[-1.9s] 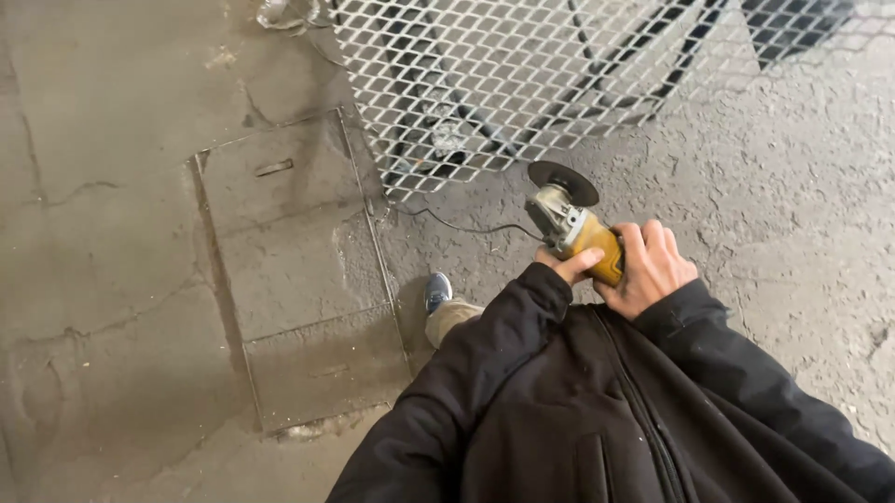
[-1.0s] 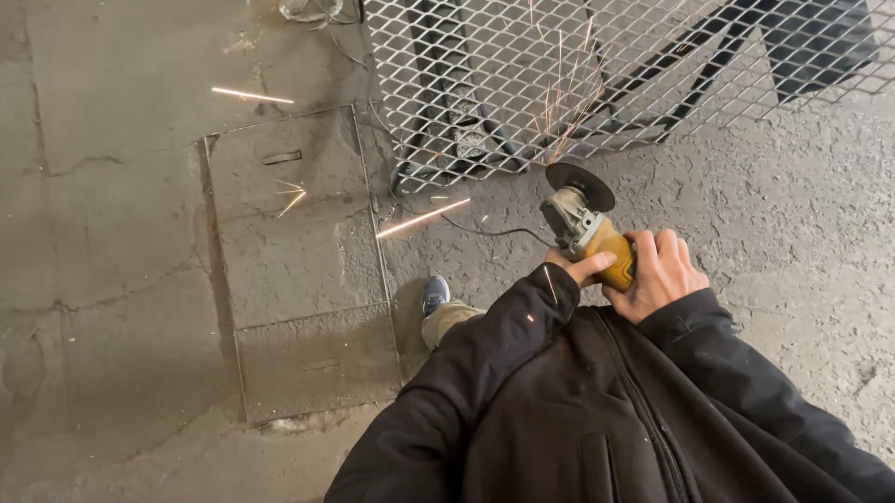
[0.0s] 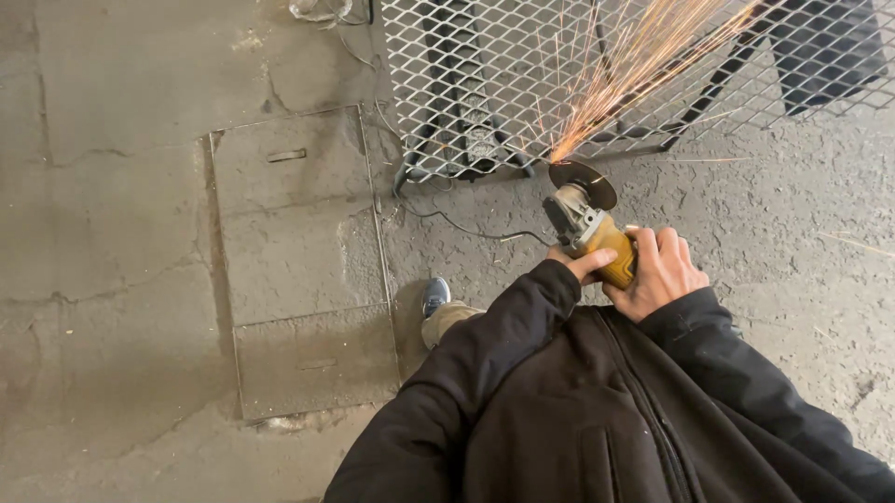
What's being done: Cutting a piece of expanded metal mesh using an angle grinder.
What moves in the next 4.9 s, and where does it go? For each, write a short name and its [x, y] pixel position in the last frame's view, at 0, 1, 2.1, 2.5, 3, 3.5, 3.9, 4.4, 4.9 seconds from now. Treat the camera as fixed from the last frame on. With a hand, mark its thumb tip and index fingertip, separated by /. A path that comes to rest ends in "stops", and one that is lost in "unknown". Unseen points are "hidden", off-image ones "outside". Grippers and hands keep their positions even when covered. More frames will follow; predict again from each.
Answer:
yellow DeWalt angle grinder: [597, 232] [595, 229] [613, 235] [621, 236] [627, 233] [614, 218] [612, 198] [617, 189] [618, 187]
left hand: [608, 253]/[603, 242] [606, 252]/[605, 238] [637, 246]/[615, 255] [646, 250]/[620, 257] [648, 250]/[634, 251] [633, 235]/[629, 220] [633, 213]/[631, 199] [639, 208]/[636, 190] [640, 206]/[637, 192]
right hand: [608, 286]/[633, 236] [606, 288]/[631, 237] [612, 291]/[640, 249] [621, 293]/[639, 245] [626, 283]/[663, 237] [622, 269]/[648, 216] [630, 247]/[648, 188] [633, 237]/[652, 181] [634, 235]/[651, 179]

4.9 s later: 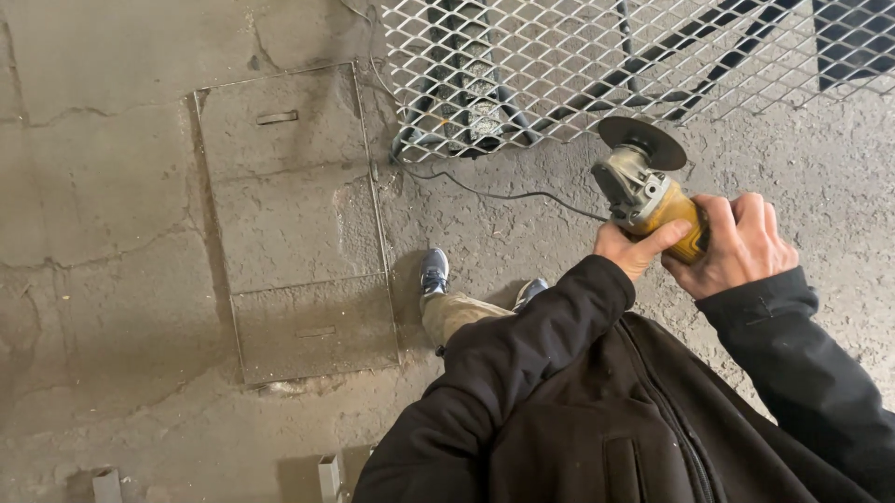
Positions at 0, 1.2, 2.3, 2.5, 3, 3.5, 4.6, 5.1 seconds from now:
yellow DeWalt angle grinder: [657, 205] [655, 209] [650, 223] [650, 220] [648, 220] [647, 218] [606, 210] [608, 208]
left hand: [680, 229]/[674, 210] [677, 230]/[671, 209] [672, 243]/[662, 227] [670, 239]/[661, 223] [662, 239]/[658, 227] [658, 237]/[657, 222] [629, 224]/[618, 214] [628, 221]/[619, 213]
right hand: [670, 260]/[698, 205] [667, 264]/[696, 207] [663, 276]/[692, 225] [661, 277]/[690, 221] [661, 275]/[689, 225] [659, 277]/[688, 226] [625, 263]/[647, 206] [624, 259]/[648, 205]

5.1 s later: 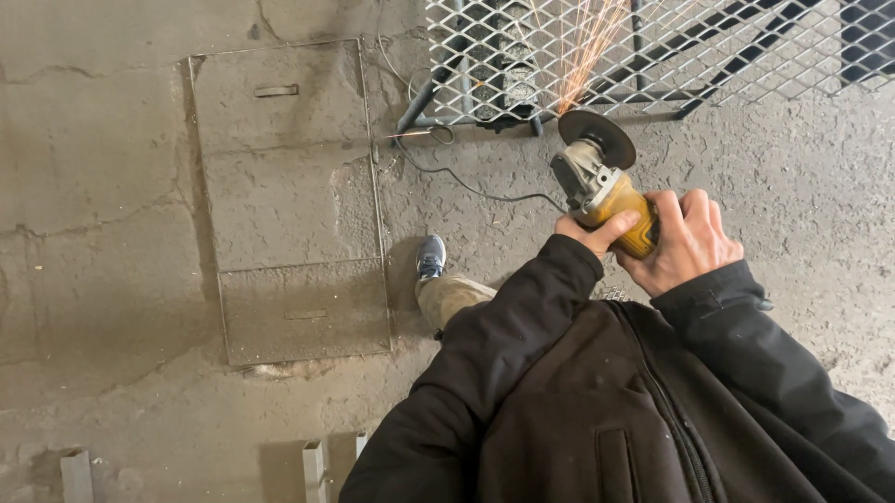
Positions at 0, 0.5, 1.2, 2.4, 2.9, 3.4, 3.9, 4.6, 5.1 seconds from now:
yellow DeWalt angle grinder: [610, 201] [612, 200] [607, 204] [621, 219] [603, 258] [573, 262] [549, 274] [551, 283] [553, 286]
left hand: [629, 216]/[619, 207] [632, 217]/[621, 207] [625, 222]/[615, 214] [640, 232]/[616, 224] [607, 278]/[591, 267] [562, 282]/[559, 272] [525, 298]/[526, 278] [517, 319]/[521, 289] [515, 322]/[527, 287]
right hand: [623, 254]/[652, 201] [626, 255]/[654, 203] [618, 264]/[650, 210] [615, 270]/[637, 223] [592, 305]/[596, 258] [565, 301]/[556, 271] [541, 314]/[541, 270] [544, 320]/[525, 287] [550, 319]/[525, 279]

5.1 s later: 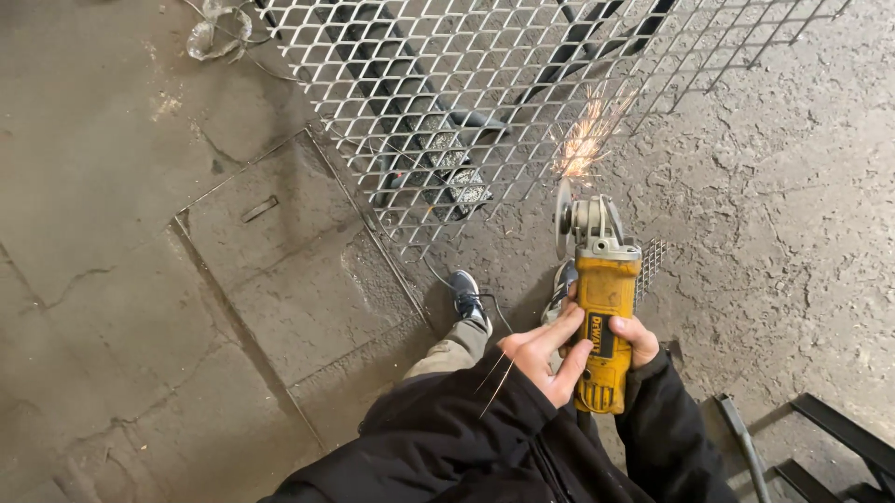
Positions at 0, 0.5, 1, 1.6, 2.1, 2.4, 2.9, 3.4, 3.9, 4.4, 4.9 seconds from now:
yellow DeWalt angle grinder: [606, 289] [603, 294] [615, 273] [636, 276] [631, 280] [632, 277] [631, 277] [631, 277] [629, 277] [624, 271] [626, 265]
left hand: [587, 346]/[580, 308] [575, 354]/[573, 317] [581, 347]/[585, 295] [592, 355]/[614, 308] [589, 357]/[618, 316] [590, 353]/[618, 314] [592, 352]/[617, 314] [591, 349]/[618, 314] [590, 351]/[618, 313] [585, 348]/[610, 309] [582, 346]/[607, 307]
right hand: [621, 320]/[577, 289] [586, 338]/[591, 293] [611, 305]/[595, 290] [653, 306]/[596, 278] [657, 308]/[595, 283] [658, 305]/[593, 281] [655, 304]/[594, 278] [657, 306]/[593, 284] [654, 305]/[592, 279] [646, 297]/[587, 276] [645, 293]/[586, 272]

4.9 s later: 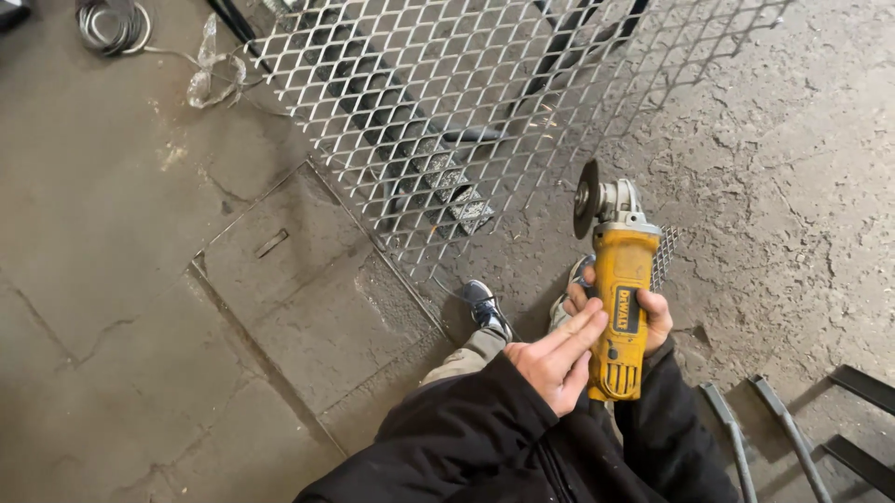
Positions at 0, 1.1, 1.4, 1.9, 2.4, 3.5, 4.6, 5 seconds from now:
yellow DeWalt angle grinder: [624, 270] [649, 260] [648, 260] [646, 260] [646, 256] [608, 254] [644, 231] [645, 226]
left hand: [584, 357]/[605, 316] [439, 160]/[421, 96] [440, 162]/[422, 98] [439, 159]/[419, 97] [440, 159]/[422, 96] [436, 155]/[419, 93] stops
right hand: [649, 296]/[588, 279] [678, 291]/[614, 269] [677, 291]/[614, 271] [674, 291]/[611, 269] [674, 288]/[612, 265] [627, 279]/[575, 259] [635, 270]/[672, 225] [640, 265]/[675, 221]

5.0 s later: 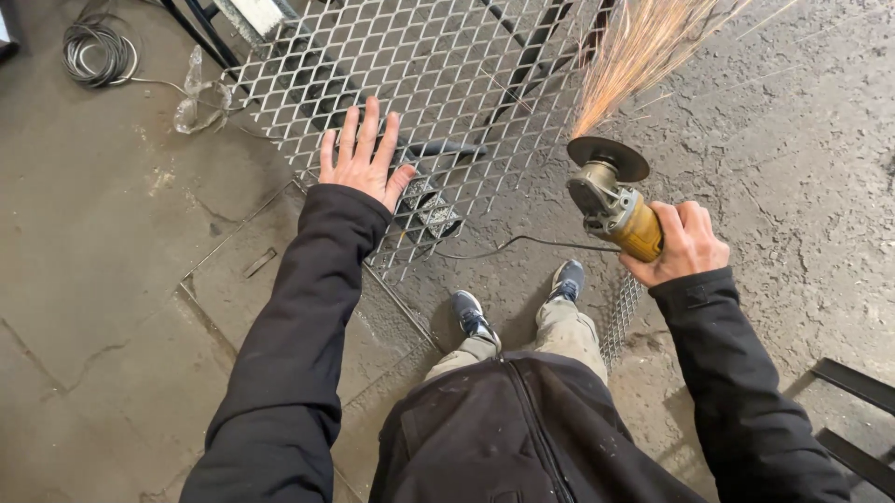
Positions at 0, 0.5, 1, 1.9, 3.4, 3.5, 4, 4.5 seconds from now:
yellow DeWalt angle grinder: [625, 218] [663, 208] [658, 218] [635, 221] [588, 234] [606, 240] [660, 217] [632, 202]
right hand: [625, 256]/[652, 209] [651, 243]/[688, 205] [633, 252]/[649, 220] [657, 244]/[600, 228] [605, 250]/[562, 238] [604, 261]/[570, 246] [625, 243]/[653, 210] [618, 225]/[647, 198]

